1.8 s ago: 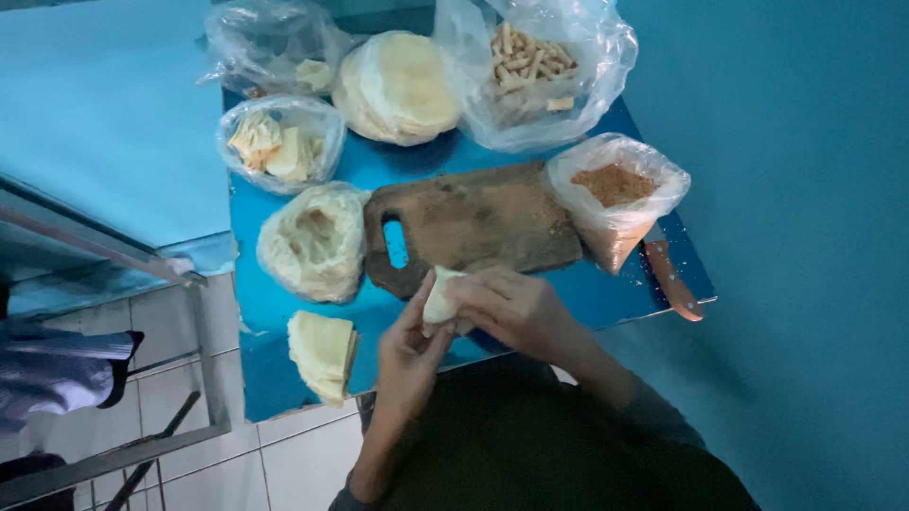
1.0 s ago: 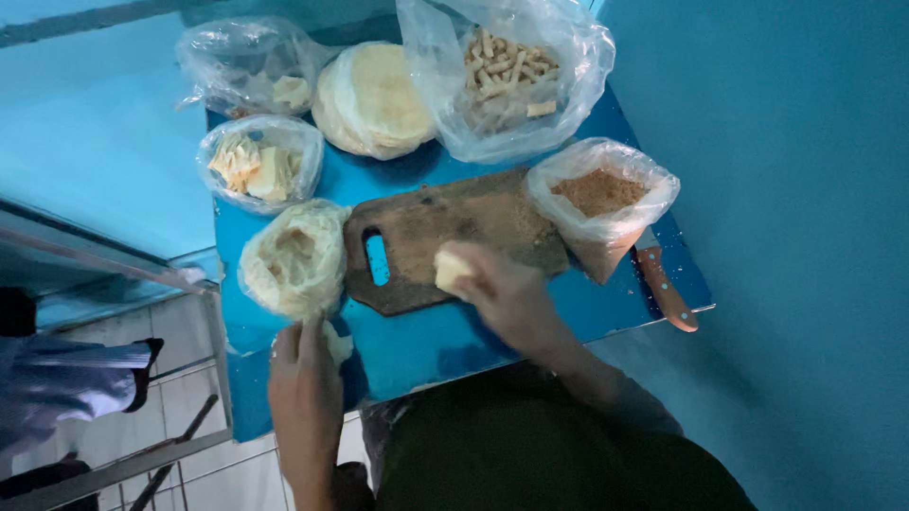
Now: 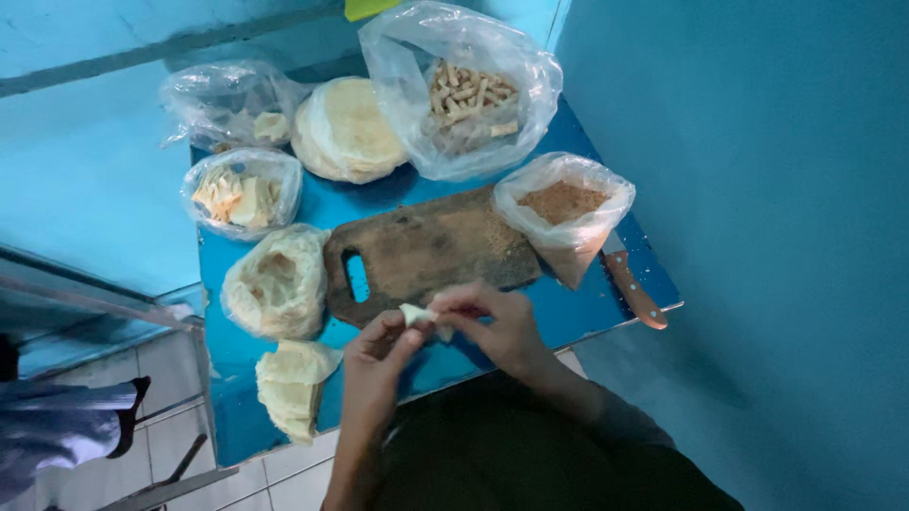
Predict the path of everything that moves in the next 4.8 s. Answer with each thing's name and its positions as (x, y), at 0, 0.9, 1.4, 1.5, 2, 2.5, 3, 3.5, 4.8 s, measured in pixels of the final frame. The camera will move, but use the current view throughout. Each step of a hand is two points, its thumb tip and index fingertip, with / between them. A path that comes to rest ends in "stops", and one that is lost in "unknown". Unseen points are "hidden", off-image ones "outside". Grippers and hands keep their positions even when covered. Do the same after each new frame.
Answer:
pastry wrapper with small holes: (423, 317) (427, 294) (399, 262) (409, 280) stops
pale pastry wrapper piece: (419, 315) (410, 324) (376, 332) (377, 335) (391, 329) (391, 327) (399, 326) (413, 327) (420, 270)
yellowish pastry wrapper wedge: (419, 315) (417, 326) (388, 333) (391, 335) (414, 338) (413, 339) (418, 339) (436, 352) (382, 345)
left hand: (417, 332)/(420, 323) (402, 333)/(404, 327) (365, 346)/(370, 337) (366, 346)/(372, 340) (397, 345)/(396, 343) (402, 346)/(395, 338) (410, 347)/(403, 342) (409, 348)/(401, 338) (425, 315)/(412, 284)
right hand: (444, 318)/(439, 295) (445, 297)/(448, 272) (407, 290)/(388, 263) (412, 285)/(400, 254) (425, 341)/(417, 306) (426, 343)/(422, 308) (429, 332)/(425, 306) (440, 329)/(439, 295) (409, 244)/(374, 228)

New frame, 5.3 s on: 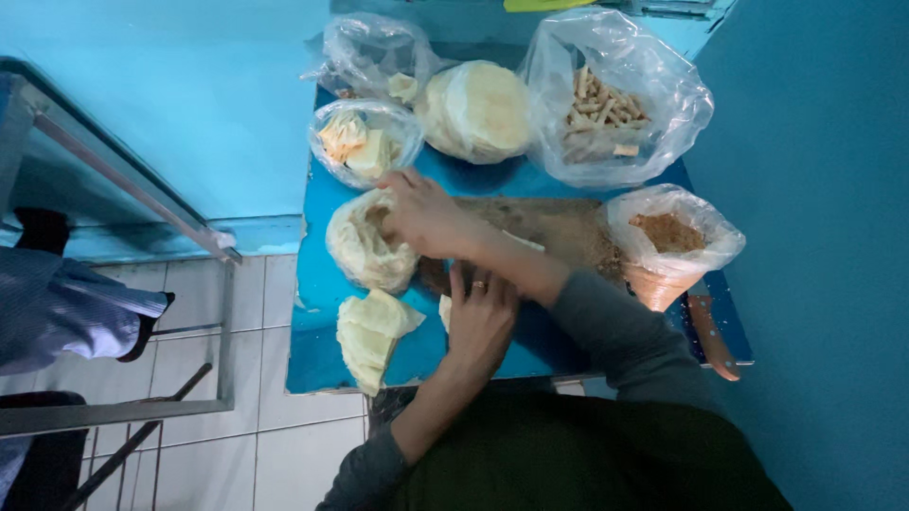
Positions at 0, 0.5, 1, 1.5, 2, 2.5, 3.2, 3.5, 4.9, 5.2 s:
left hand: (510, 302)/(507, 272) (520, 300)/(505, 265) (525, 299)/(506, 266) (534, 303)/(514, 260) (510, 297)/(503, 269) (493, 288)/(480, 275) (498, 278)/(486, 275) (504, 278)/(493, 273) (500, 289)/(505, 274) (506, 269)/(503, 260)
right hand: (402, 238)/(391, 235) (538, 238)/(502, 235) (522, 280)/(510, 233) (676, 226)/(675, 208) (663, 250)/(675, 238) (645, 238)/(670, 221) (531, 283)/(523, 263) (563, 267)/(570, 238) (534, 284)/(529, 264) (526, 274)/(532, 254)

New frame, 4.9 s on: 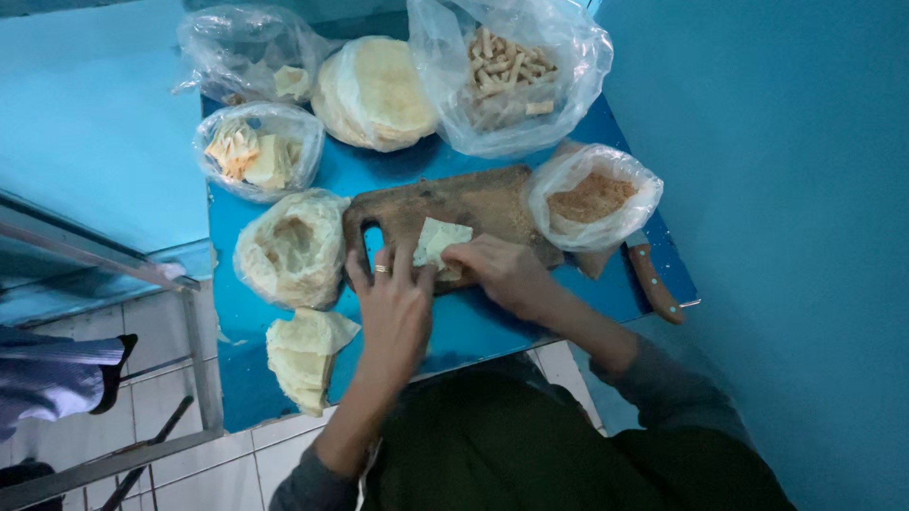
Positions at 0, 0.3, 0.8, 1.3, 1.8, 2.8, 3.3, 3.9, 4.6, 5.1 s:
left hand: (424, 285)/(428, 267) (429, 262)/(426, 253) (429, 262)/(427, 252) (429, 249)/(423, 243) (430, 248)/(424, 231) (427, 256)/(426, 249) (432, 249)/(429, 249) (432, 245)/(428, 237) stops
right hand: (458, 273)/(447, 253) (449, 263)/(450, 242) (455, 257)/(448, 236) (452, 238)/(448, 226) (443, 243)/(445, 227) (450, 258)/(444, 246) (468, 267)/(458, 253) (455, 262)/(443, 242) (452, 264)/(453, 242) (463, 265)/(460, 248)

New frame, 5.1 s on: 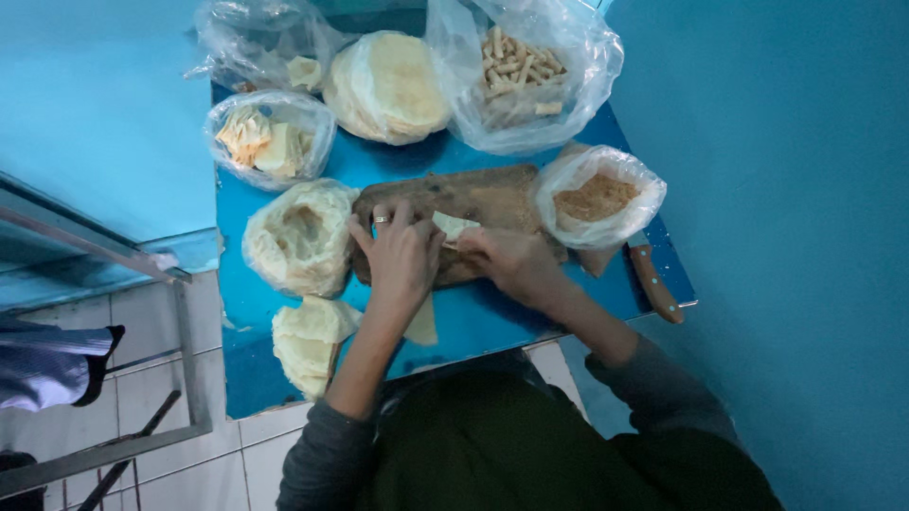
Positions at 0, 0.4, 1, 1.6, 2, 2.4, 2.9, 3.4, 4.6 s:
pale pastry wrapper piece: (453, 230) (442, 225) (442, 228) (441, 227) (439, 227) (444, 222) (440, 221) (477, 210) (442, 291)
left hand: (438, 237)/(432, 235) (439, 240)/(433, 236) (435, 242)/(432, 235) (433, 236)/(428, 224) (424, 242)/(423, 218) (430, 275)/(434, 262) (435, 272)/(438, 257) (423, 275)/(436, 245) (433, 301)/(428, 282)
right hand: (468, 260)/(465, 243) (455, 241)/(452, 222) (453, 233)/(444, 202) (446, 231)/(440, 212) (445, 220)/(446, 213) (438, 202)/(444, 181) (448, 223)/(446, 209) (488, 206)/(480, 180) (469, 302)/(478, 253)

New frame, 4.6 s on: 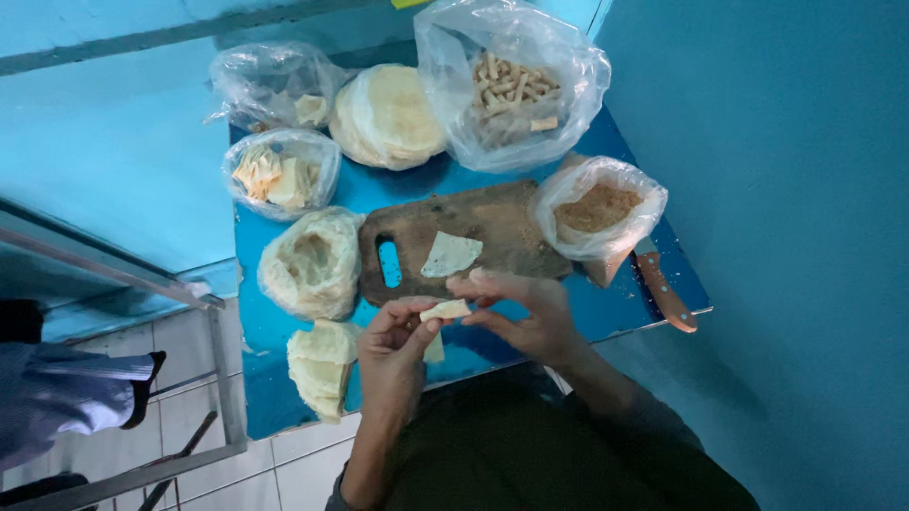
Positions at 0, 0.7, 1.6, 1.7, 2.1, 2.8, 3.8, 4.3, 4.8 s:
wooden-handled knife: (662, 288) (662, 288) (662, 288) (662, 288) (662, 288) (662, 288) (655, 265) (678, 196) (603, 122)
pale pastry wrapper piece: (445, 311) (465, 214) hidden hidden hidden hidden hidden hidden hidden
left hand: (438, 321)/(432, 302) (455, 309)/(439, 274) (429, 265)/(421, 259) (424, 266)/(411, 257) (421, 268)/(411, 249) (421, 267)/(415, 254) stops
right hand: (470, 320)/(474, 273) (484, 201)/(477, 167) (572, 198)/(573, 211) (573, 223)/(575, 200) (477, 245)/(486, 222) (456, 253)/(454, 233) (635, 284)/(667, 249) (694, 210)/(710, 185) (595, 139)/(602, 108)

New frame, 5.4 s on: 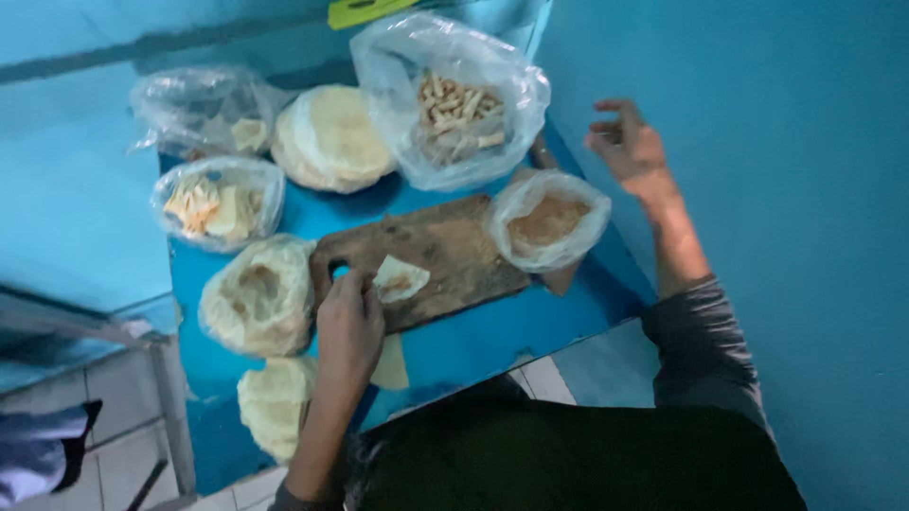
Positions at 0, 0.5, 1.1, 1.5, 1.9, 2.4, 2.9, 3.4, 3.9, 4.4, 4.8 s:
pastry wrapper with small holes: (399, 280) (400, 280) (400, 277) (396, 273) (396, 271) (390, 264) (389, 269) (389, 263) stops
left hand: (371, 289)/(369, 277) (368, 290)/(371, 275) (383, 285)/(379, 268) (382, 290)/(381, 268) (388, 296)/(390, 290) (387, 287)/(384, 276) (383, 265)/(375, 259) (382, 272)/(379, 258) (382, 273)/(383, 256) (385, 265)/(386, 251) (359, 268)/(356, 237)
right hand: (583, 137)/(594, 105) (578, 169)/(573, 139) (418, 276)/(415, 250) (417, 275)/(413, 249) (418, 282)/(412, 263) (402, 280)/(399, 267) (400, 275)/(389, 257) (400, 270)/(392, 249) (402, 265)/(397, 249) (401, 263)/(391, 237) (391, 244)/(392, 236)

